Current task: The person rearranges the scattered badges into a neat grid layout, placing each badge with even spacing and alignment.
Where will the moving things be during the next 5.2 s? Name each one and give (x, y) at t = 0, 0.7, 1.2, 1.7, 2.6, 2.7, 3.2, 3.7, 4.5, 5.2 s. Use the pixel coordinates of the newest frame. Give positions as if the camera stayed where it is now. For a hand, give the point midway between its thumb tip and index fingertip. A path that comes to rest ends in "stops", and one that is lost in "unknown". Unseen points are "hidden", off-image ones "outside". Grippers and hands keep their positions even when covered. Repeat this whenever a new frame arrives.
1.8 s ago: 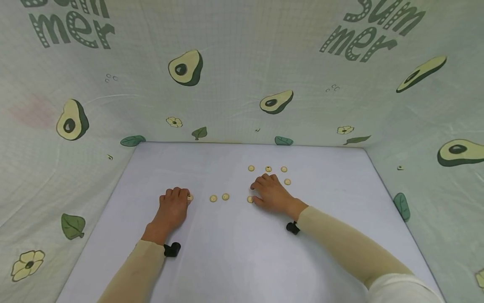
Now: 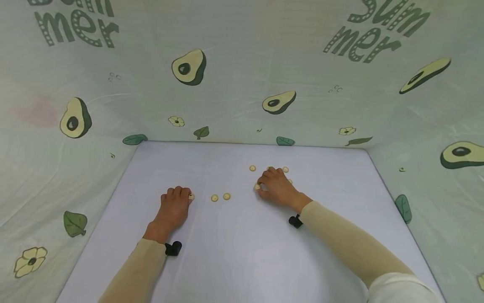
right hand: (260, 189) (257, 181) (256, 182) (255, 182) (247, 183) (244, 184) (233, 189) (228, 194) (229, 198) (231, 199)

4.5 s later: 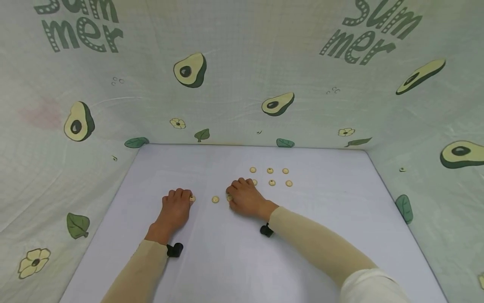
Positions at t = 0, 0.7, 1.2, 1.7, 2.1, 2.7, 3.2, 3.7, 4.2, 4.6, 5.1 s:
round cream badge: (228, 198) (231, 197) (231, 197) (230, 198) (230, 198) (238, 195) (267, 194) (292, 193) stops
right hand: (230, 199) (232, 200) (232, 200) (231, 199) (232, 201) (245, 197) (272, 195) (296, 196) stops

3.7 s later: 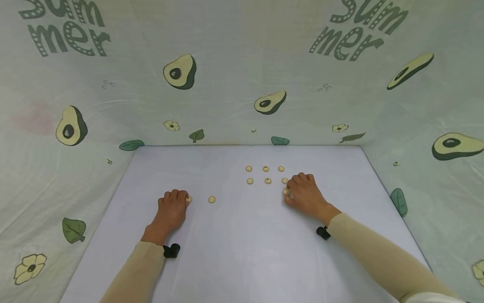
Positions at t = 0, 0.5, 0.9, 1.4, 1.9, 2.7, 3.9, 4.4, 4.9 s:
right hand: (291, 193) (294, 194) (293, 195) (293, 195) (294, 196) (292, 196) (252, 186) (216, 195) (211, 200)

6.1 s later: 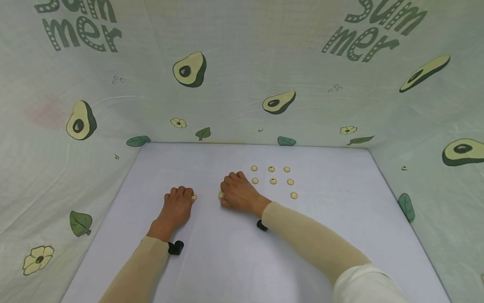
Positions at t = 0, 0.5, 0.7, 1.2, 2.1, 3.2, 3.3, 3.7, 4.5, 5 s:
round cream badge: (222, 194) (235, 192) (240, 192) (255, 192) (283, 193) (277, 193) stops
round cream badge: (194, 197) (194, 197) (194, 197) (194, 197) (194, 197) (194, 197) (194, 197) (195, 197) (202, 193) (235, 191)
left hand: (190, 201) (191, 200) (191, 200) (191, 200) (191, 201) (191, 201) (191, 201) (192, 201) (199, 195) (233, 193)
right hand: (226, 196) (239, 193) (245, 194) (259, 194) (286, 194) (280, 195) stops

